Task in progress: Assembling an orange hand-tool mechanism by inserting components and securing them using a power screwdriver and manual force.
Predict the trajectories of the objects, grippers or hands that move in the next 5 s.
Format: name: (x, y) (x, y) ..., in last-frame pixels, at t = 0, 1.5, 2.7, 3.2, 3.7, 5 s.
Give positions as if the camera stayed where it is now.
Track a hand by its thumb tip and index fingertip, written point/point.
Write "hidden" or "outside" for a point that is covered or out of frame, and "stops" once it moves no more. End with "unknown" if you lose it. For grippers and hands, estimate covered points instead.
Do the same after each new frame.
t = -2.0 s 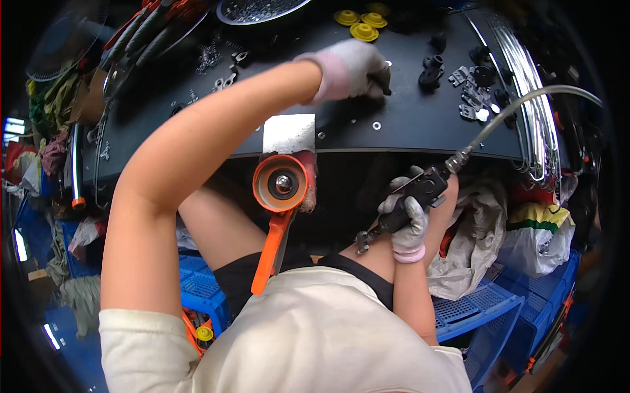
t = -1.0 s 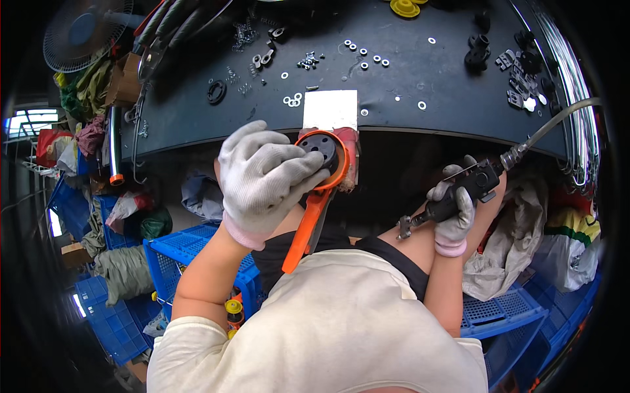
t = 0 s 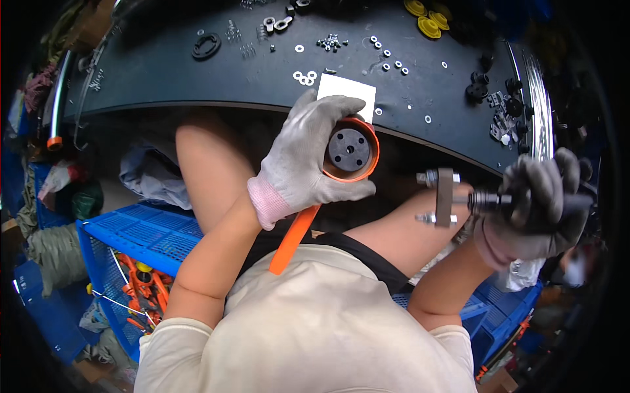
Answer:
black power screwdriver: (532, 208) (410, 36) (418, 69) (426, 63) (446, 67) (454, 92)
orange caulking gun body with cup: (337, 175) (358, 173) (360, 168) (357, 166) (356, 170) (355, 165)
left hand: (364, 189)/(357, 108) (376, 179)/(364, 112) (374, 172)/(359, 111) (372, 177)/(363, 112) (371, 176)/(363, 118) (329, 172)/(327, 158)
right hand: (577, 210)/(565, 178) (455, 16)/outside (449, 35)/(342, 2) (442, 34)/outside (422, 36)/outside (334, 209)/(337, 190)

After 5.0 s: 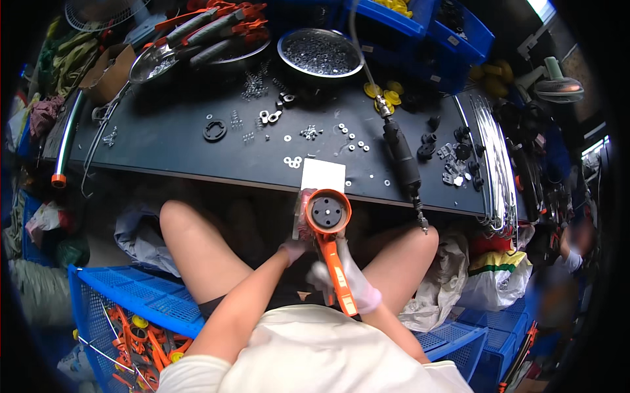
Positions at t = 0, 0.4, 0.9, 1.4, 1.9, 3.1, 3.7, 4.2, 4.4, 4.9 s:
orange caulking gun body with cup: (328, 231) (323, 230) (472, 229) (531, 184) (554, 186) (328, 236) (320, 243) stops
black disc with holes: (327, 211) (323, 210) hidden hidden hidden (324, 213) (318, 224) stops
steel plunger rod: (327, 211) (322, 210) (378, 245) (442, 276) (468, 294) (342, 210) (330, 218) stops
yellow plunger cap: (383, 106) (383, 106) (383, 106) (383, 106) (383, 106) (383, 106) (374, 102) (411, 147) (400, 189) (363, 205)
small metal washer: hidden hidden hidden hidden hidden (275, 162) (275, 162) (263, 183) (276, 191) (329, 220)
left hand: (307, 242)/(303, 230) (303, 240)/(298, 235) (335, 254)/(330, 256) (367, 285)/(364, 293) (376, 305)/(382, 296) (342, 244)/(324, 185) (259, 164)/(263, 149) (262, 187)/(260, 182) (314, 205)/(305, 200) (319, 236)/(321, 222)
right hand: (315, 264)/(315, 250) (303, 249)/(307, 259) (430, 267)/(449, 248) (477, 229)/(535, 210) (493, 236)/(554, 206) (346, 301)/(331, 281) (385, 110)/(375, 94) (409, 154)/(414, 136) (403, 200)/(401, 171) (358, 240)/(364, 178)

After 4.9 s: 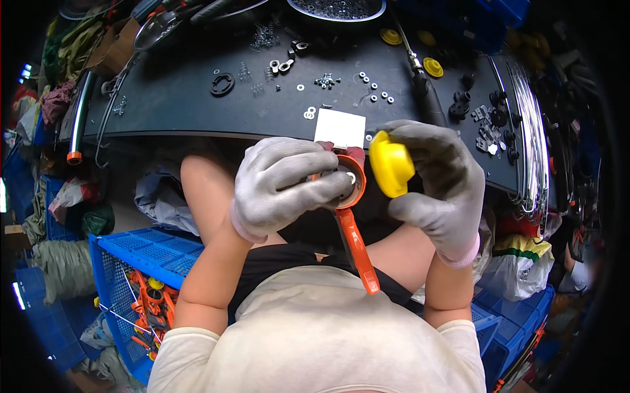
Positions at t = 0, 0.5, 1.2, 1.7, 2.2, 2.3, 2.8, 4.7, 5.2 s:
orange caulking gun body with cup: (345, 204) (345, 204) (345, 204) (355, 219) (360, 227) (361, 226) (359, 213) hidden hidden
yellow plunger cap: (391, 164) (363, 189) (353, 179) (350, 179) (351, 178) (356, 178) (361, 175) hidden hidden
left hand: (338, 196)/(341, 179) (359, 194)/(380, 165) (374, 202)/(358, 136) (371, 212)/(345, 136) (371, 209)/(362, 146) (370, 204)/(360, 151) (356, 186)/(362, 160) outside outside
right hand: (382, 205)/(395, 132) (402, 102)/(409, 95) (395, 121)/(394, 115) (380, 200)/(366, 184) (378, 195)/(361, 170) (363, 197)/(354, 154) (375, 225)/(390, 134) (176, 352)/(163, 343) outside

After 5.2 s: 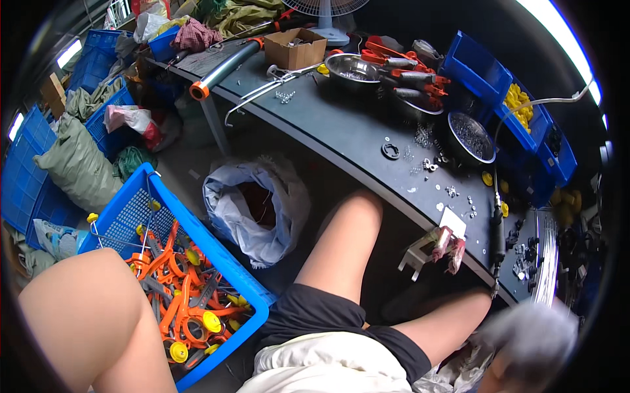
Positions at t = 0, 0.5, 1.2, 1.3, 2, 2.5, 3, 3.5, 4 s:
orange caulking gun body with gray grip: hidden hidden (408, 7) (445, 20) (386, 253) (341, 227) (465, 234) (477, 254) (446, 243)
metal coil spring: hidden hidden hidden hidden hidden (418, 184) (461, 259) (470, 275) (431, 271)
left hand: (51, 319)/(46, 308) (315, 28)/(318, 19) (392, 29)/(381, 27) (415, 48)/(413, 57) (346, 255)/(378, 241) (306, 227)/(338, 220) (451, 263)/(462, 234) (462, 278)/(469, 260) (435, 267)/(440, 258)
right hand: outside/(489, 379) (525, 304)/(532, 262) (476, 321)/(469, 311) (473, 296)/(479, 273) (410, 253)/(400, 243) (417, 184)/(423, 182) (452, 266)/(462, 264) (466, 280)/(470, 275) (523, 272)/(528, 281)

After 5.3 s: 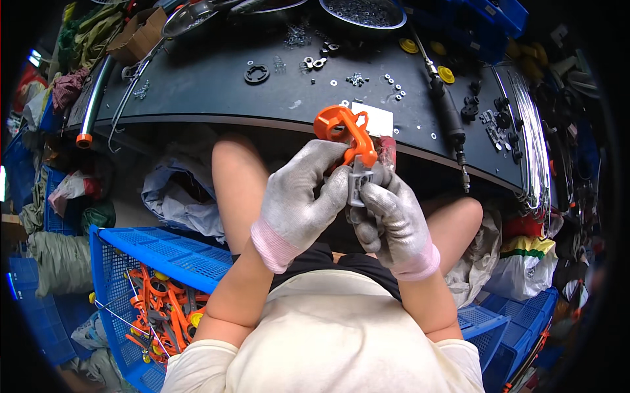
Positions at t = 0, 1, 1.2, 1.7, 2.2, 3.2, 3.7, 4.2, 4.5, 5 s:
orange caulking gun body with gray grip: (349, 138) (256, 166) (242, 159) (317, 136) (355, 144) (322, 172) (379, 44) (346, 39) stops
metal release plate: (359, 187) (265, 201) (255, 194) hidden hidden (322, 203) (387, 59) (353, 55) (352, 53) (356, 64)
metal drive plate with hole: (320, 63) (324, 64) (334, 57) hidden hidden hidden hidden hidden hidden hidden
steel plunger rod: hidden hidden hidden hidden hidden (548, 150) (427, 161) (436, 155) (436, 154) (435, 166)
left hand: (340, 174)/(346, 155) (279, 214)/(261, 176) (268, 205)/(248, 167) (334, 174)/(327, 163) (345, 197)/(380, 128) (323, 216)/(318, 168) (393, 93)/(375, 39) (376, 86)/(349, 40) (372, 79)/(346, 39) (362, 85)/(345, 32)
right hand: (366, 183)/(362, 192) (318, 73)/(323, 59) (330, 63)/(334, 59) (319, 178)/(297, 163) (385, 169)/(382, 162) (538, 184)/(534, 179) (469, 264)/(473, 236) (473, 267)/(480, 236) (478, 265)/(481, 234) (468, 258)/(471, 226)

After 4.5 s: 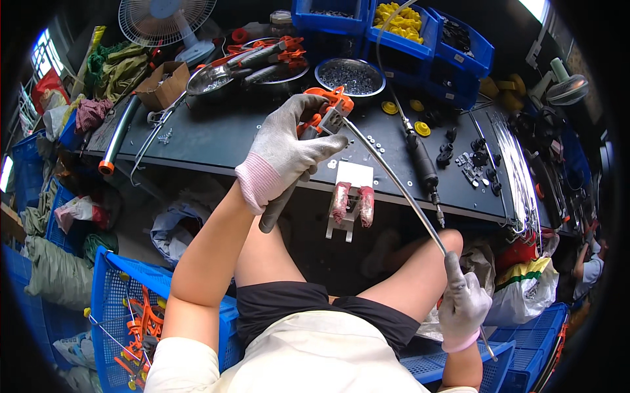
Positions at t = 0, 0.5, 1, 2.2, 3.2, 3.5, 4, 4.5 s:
orange caulking gun body with gray grip: (325, 110) (330, 110) (311, 116) (280, 133) (344, 148) (354, 184) (344, 210) (352, 211)
metal release plate: (332, 122) (337, 130) (319, 141) hidden hidden hidden hidden hidden
steel plunger rod: (406, 195) (407, 206) (376, 221) (325, 232) (354, 228) (353, 226) (351, 219) (349, 214)
left hand: (345, 140)/(329, 111) (341, 145)/(329, 105) (318, 154)/(312, 114) (281, 199)/(312, 133) (339, 172)/(360, 146) (346, 207)/(362, 189) (334, 239)/(353, 218) (286, 131)/(292, 123)
right hand: (457, 285)/(451, 253) (448, 281)/(443, 250) (402, 269)/(398, 235) (349, 161)/(314, 141) (358, 157)/(344, 157) (404, 184)/(408, 164) (438, 292)/(441, 289) (452, 293)/(453, 288)

